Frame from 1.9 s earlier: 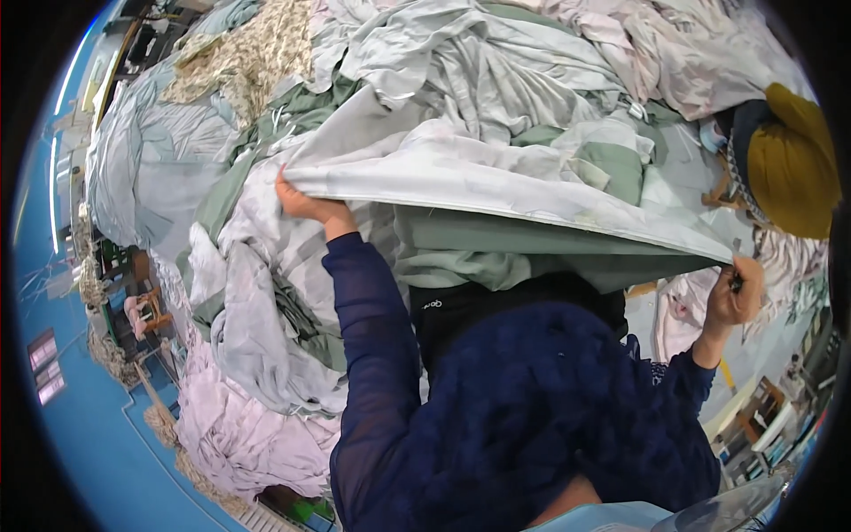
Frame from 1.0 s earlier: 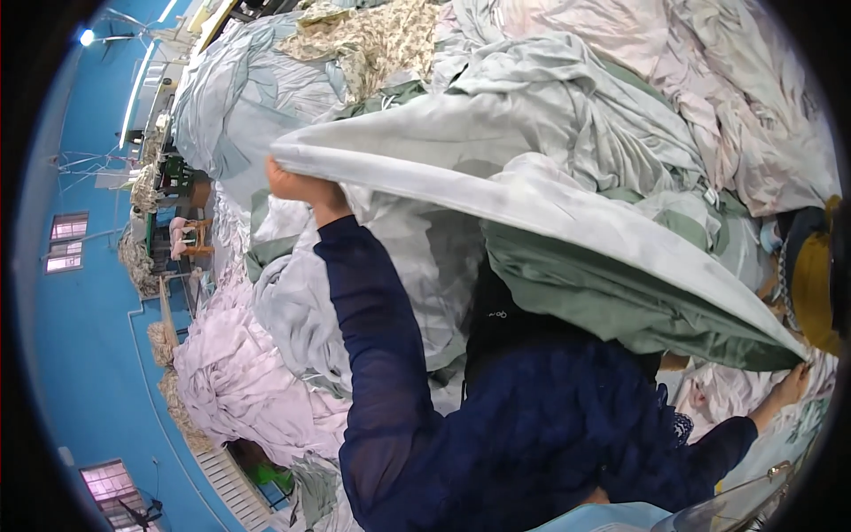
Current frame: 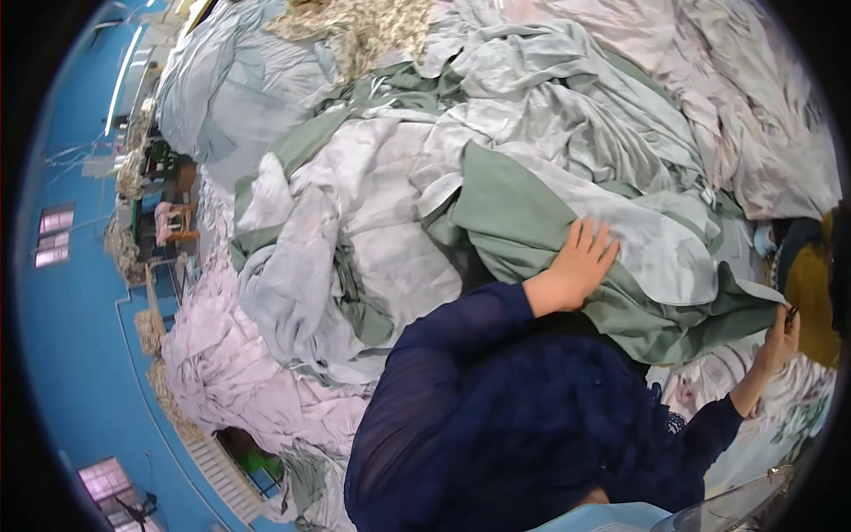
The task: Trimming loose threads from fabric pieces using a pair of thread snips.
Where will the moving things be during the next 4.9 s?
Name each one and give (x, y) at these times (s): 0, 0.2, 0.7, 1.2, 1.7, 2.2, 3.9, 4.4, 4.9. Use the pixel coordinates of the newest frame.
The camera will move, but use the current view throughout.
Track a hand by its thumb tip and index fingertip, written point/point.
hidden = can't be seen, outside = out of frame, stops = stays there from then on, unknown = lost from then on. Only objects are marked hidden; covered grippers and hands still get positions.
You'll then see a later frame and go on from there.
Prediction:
black thread snips: (790, 318) (778, 302) (732, 281) (735, 301) (737, 318) (738, 332) (731, 284) (731, 330) (679, 147)
green and white fabric cover: (572, 253) (572, 240) (576, 224) (545, 206) (543, 201) (585, 246) (317, 166) (398, 217) (379, 221)
left hand: (585, 293)/(614, 243) (588, 259)/(610, 217) (607, 220)/(610, 213) (628, 230)/(638, 217) (620, 252)/(621, 243) (593, 230)/(594, 216) (78, 397)/(72, 392) (295, 270)/(282, 271) (555, 180)/(549, 160)
right hand: (785, 306)/(785, 300) (771, 293)/(770, 292) (725, 277)/(727, 270) (519, 145)/(527, 134) (549, 121)/(550, 125) (730, 326)/(725, 333) (722, 281)/(724, 283) (715, 313)/(717, 313) (663, 143)/(661, 136)

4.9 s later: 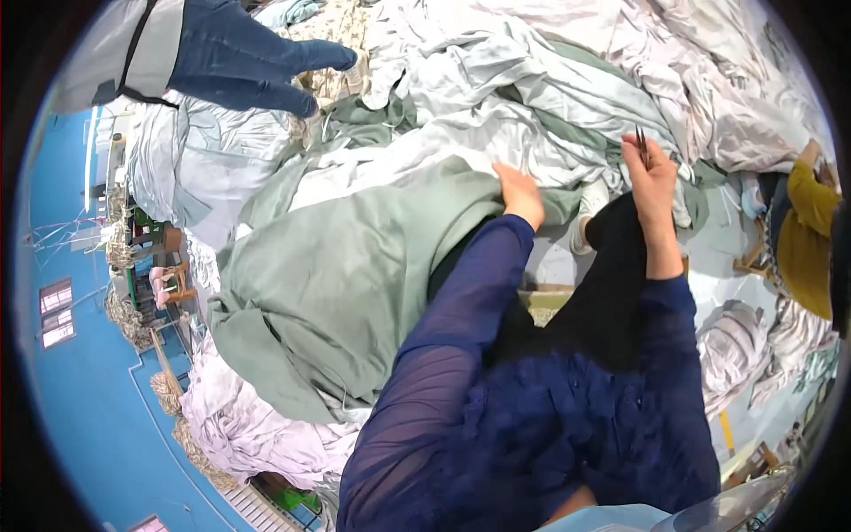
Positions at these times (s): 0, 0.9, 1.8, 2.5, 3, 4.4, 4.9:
black thread snips: (642, 146) (652, 138) (689, 169) (653, 83) (642, 111) (611, 104) (642, 105)
green and white fabric cover: (359, 259) (265, 298) (514, 114) stops
green and white fabric cover: (532, 80) (532, 80) (532, 80) (532, 80) (563, 94) (577, 56) (646, 59)
left hand: (519, 197)/(509, 177) (167, 449)/(164, 449) (541, 243)/(520, 226) (545, 101)/(528, 101) (542, 78)/(532, 81) outside (605, 132)/(609, 101)
right hand: (623, 146)/(621, 138) (636, 138)/(631, 134) (675, 168)/(670, 165) (641, 76)/(627, 80) (630, 107)/(618, 111) (599, 86)/(588, 93) (633, 93)/(617, 93)

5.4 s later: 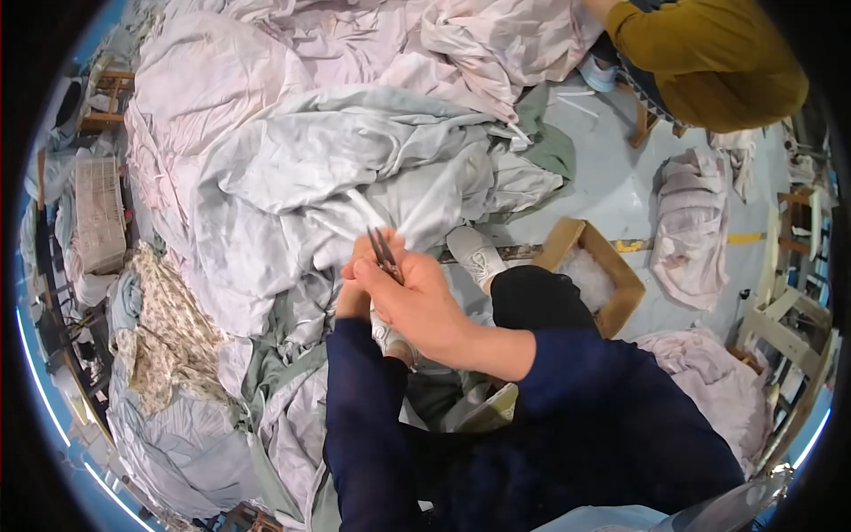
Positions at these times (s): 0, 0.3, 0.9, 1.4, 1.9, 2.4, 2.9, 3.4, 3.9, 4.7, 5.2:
black thread snips: (384, 254) (361, 285) (357, 309) (377, 295) (367, 258) (436, 455) outside (610, 502) (498, 492) (627, 389) (627, 363)
green and white fabric cover: (366, 180) (373, 205) (351, 200) (351, 200) (319, 245) (307, 396) (330, 443) (338, 430) (325, 440) (342, 379) (349, 363)
left hand: (400, 237)/(400, 243) (198, 407)/(195, 382) (412, 255)/(414, 256) (462, 242)/(449, 240) (368, 328)/(373, 322) (397, 427)/(367, 431) (428, 479)/(460, 443) (469, 478)/(473, 467) (429, 485)/(448, 473) (512, 409)/(480, 410) (543, 398)/(530, 403)
right hand: (368, 259)/(357, 271) (343, 300)/(341, 305) (333, 323)/(328, 332) (356, 304)/(348, 319) (342, 276)/(328, 270) (408, 469)/(412, 460) outside (562, 500)/(560, 498) (485, 480)/(457, 506) (596, 392)/(593, 390) (604, 368)/(600, 362)

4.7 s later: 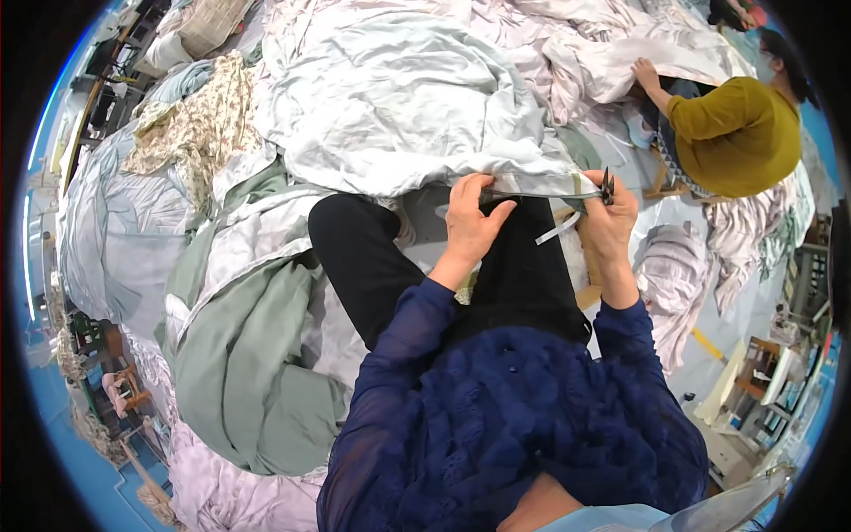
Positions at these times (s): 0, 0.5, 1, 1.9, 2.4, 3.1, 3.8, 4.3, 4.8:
black thread snips: (606, 188) (605, 204) (589, 220) (573, 227) (570, 228) (556, 230) (577, 231) (594, 233) (648, 238)
green and white fabric cover: (406, 113) (418, 108) (434, 109) (431, 127) (442, 124) (451, 119) (484, 124) (457, 123) (424, 134)
left hand: (509, 201)/(490, 179) (539, 193)/(528, 193) (513, 197)/(515, 202) (488, 226)/(487, 226) (534, 225)/(535, 225) (524, 191)/(526, 190) (657, 259)/(661, 256) (494, 237)/(483, 214) (461, 206)/(464, 188)
right hand: (583, 186)/(582, 178) (586, 203)/(585, 194) (576, 216)/(575, 209) (567, 227)/(560, 215) (568, 231)/(560, 217) (549, 231)/(545, 219) (519, 234)/(516, 223) (581, 226)/(585, 218) (634, 220)/(636, 216)

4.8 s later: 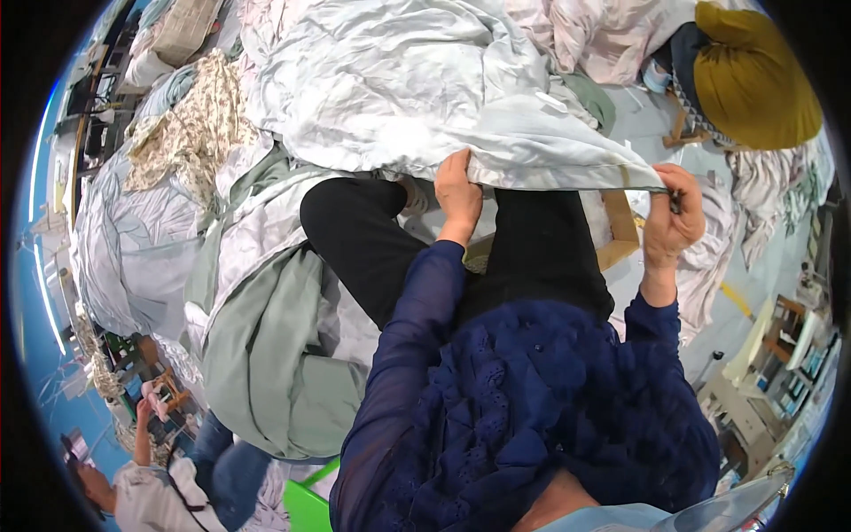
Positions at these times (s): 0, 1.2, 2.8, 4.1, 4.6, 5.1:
black thread snips: (674, 202) (663, 149) (574, 132) hidden hidden hidden
green and white fabric cover: (412, 100) (469, 116) (411, 122) (407, 163) (419, 171) (415, 69)
left hand: (466, 170)/(468, 150) (306, 214)/(309, 212) (359, 207)/(361, 200) (278, 236)/(272, 232) (461, 302)/(497, 234) (319, 105)/(321, 94)
right hand: (658, 181)/(660, 176) (645, 142)/(643, 144) (562, 145)/(568, 119) unknown

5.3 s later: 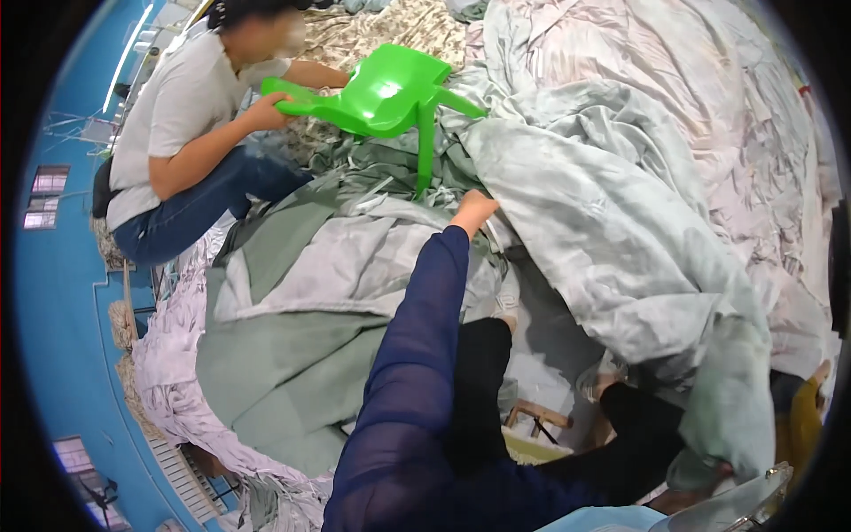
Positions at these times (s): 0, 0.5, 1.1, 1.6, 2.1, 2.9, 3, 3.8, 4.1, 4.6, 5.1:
green and white fabric cover: (618, 233) (600, 202) (649, 286) (644, 276) (641, 266) (655, 320) (655, 319) (620, 312) (624, 315) (647, 306) (658, 321)
pale pink fabric cover: (625, 53) (625, 53) (625, 53) (625, 53) (625, 53) (625, 53) (625, 53) (625, 53) (599, 136) (608, 148) (629, 189)
left hand: (500, 204)/(488, 201) (497, 174)/(476, 175) (621, 361)/(635, 356) (556, 159)/(547, 165) (636, 299)/(635, 295) (585, 338)/(582, 319) (584, 330)/(579, 312) (484, 137)/(457, 140) (538, 143)/(537, 140) (657, 206)/(655, 204) (608, 258)/(606, 252)
right hand: (693, 461)/(712, 440) (711, 404)/(705, 394) (720, 409)/(708, 393) (707, 390)/(700, 380) (706, 394)/(697, 388) (686, 386)/(686, 370) (685, 386)/(685, 369) (679, 366)/(673, 366) (680, 370)/(676, 368) (700, 398)/(697, 389) (689, 388)/(691, 376)

